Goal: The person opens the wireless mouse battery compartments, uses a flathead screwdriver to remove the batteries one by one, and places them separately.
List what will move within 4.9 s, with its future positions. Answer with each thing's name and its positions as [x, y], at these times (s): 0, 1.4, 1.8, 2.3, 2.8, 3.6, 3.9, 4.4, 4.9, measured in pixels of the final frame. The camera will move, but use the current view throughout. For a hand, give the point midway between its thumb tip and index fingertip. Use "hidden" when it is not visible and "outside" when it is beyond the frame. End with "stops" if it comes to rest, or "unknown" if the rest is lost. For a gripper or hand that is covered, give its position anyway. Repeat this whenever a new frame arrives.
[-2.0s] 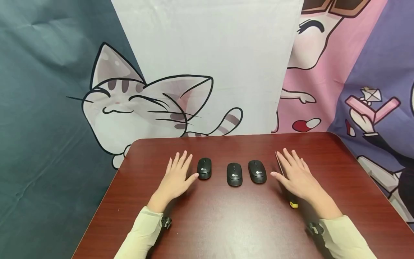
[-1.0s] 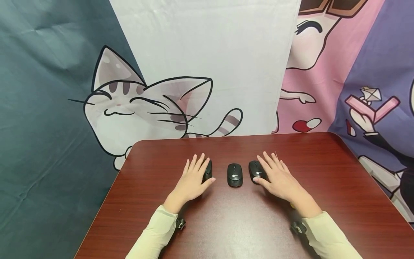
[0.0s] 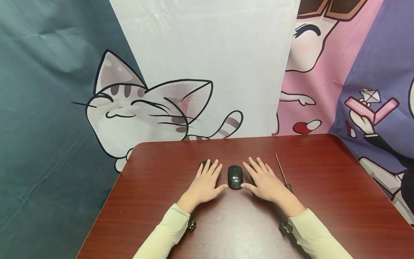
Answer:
black wireless mouse: [235, 176] [235, 176] [235, 176] [235, 175] [235, 169] [234, 171] [235, 174] [235, 181] [234, 185]
black battery cover: hidden hidden hidden hidden hidden [235, 160] [236, 162] [237, 169] [237, 173]
left hand: [223, 175] [232, 178] [232, 178] [232, 174] [233, 171] [230, 166] [230, 167] [232, 173] [232, 174]
right hand: [243, 175] [236, 180] [237, 179] [239, 176] [239, 170] [239, 165] [239, 167] [240, 174] [238, 178]

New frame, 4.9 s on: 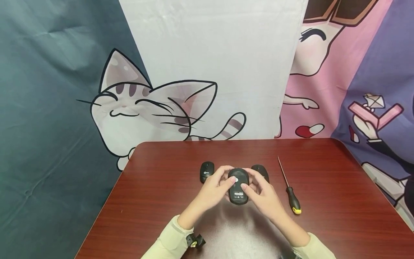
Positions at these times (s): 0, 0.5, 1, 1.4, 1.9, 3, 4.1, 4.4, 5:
right hand: [242, 179] [241, 181] [241, 181] [242, 181] [242, 181] [246, 172] [241, 174] [241, 172] [244, 169]

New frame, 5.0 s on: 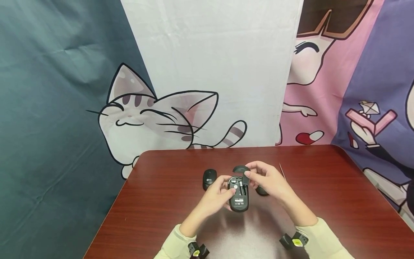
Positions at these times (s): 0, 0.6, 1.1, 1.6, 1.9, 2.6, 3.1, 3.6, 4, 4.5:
black battery cover: [244, 172] [249, 174] [255, 178] [257, 185] [258, 189] [254, 197] [254, 202] [256, 203] stops
right hand: [245, 173] [250, 174] [256, 179] [259, 186] [260, 190] [256, 198] [256, 200] [257, 202] stops

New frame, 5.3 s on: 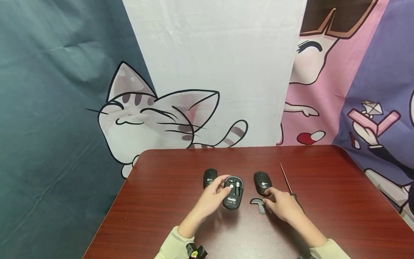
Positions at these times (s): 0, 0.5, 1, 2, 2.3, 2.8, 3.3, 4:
black and yellow flathead screwdriver: [291, 191] [291, 191] [291, 191] [293, 195] [291, 195] [291, 194] [299, 183] [307, 168]
right hand: [265, 198] [277, 191] [289, 190] [294, 199] [293, 202] [298, 206] [311, 189] [324, 172]

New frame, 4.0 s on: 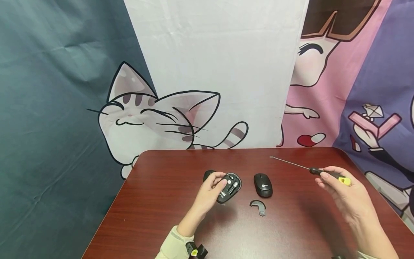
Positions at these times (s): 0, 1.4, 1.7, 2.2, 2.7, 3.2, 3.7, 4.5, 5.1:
black wireless mouse: [228, 188] [233, 179] [233, 178] [234, 178] [235, 179] [235, 181] [234, 180] stops
black and yellow flathead screwdriver: [309, 170] [316, 170] [307, 172] [294, 176] [289, 173] [276, 167] [261, 160] [287, 169] [288, 175]
left hand: [226, 179] [232, 173] [231, 173] [232, 175] [233, 175] [234, 177] [233, 176] stops
right hand: [325, 174] [352, 170] [344, 171] [328, 177] [317, 174] [301, 169] [289, 166] [309, 164] [308, 171]

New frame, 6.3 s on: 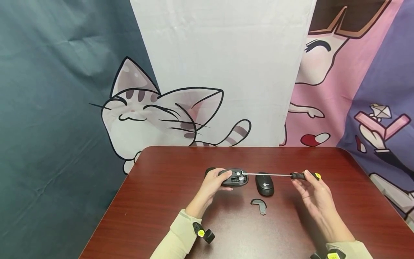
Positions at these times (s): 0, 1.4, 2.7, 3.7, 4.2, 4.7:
black wireless mouse: [233, 178] [235, 181] [233, 184] stops
black and yellow flathead screwdriver: [287, 176] [296, 169] [296, 184] [298, 187] [299, 189] [301, 190]
left hand: [231, 173] [233, 176] [231, 179] [232, 182] stops
right hand: [308, 174] [311, 179] [299, 190] [302, 194] stops

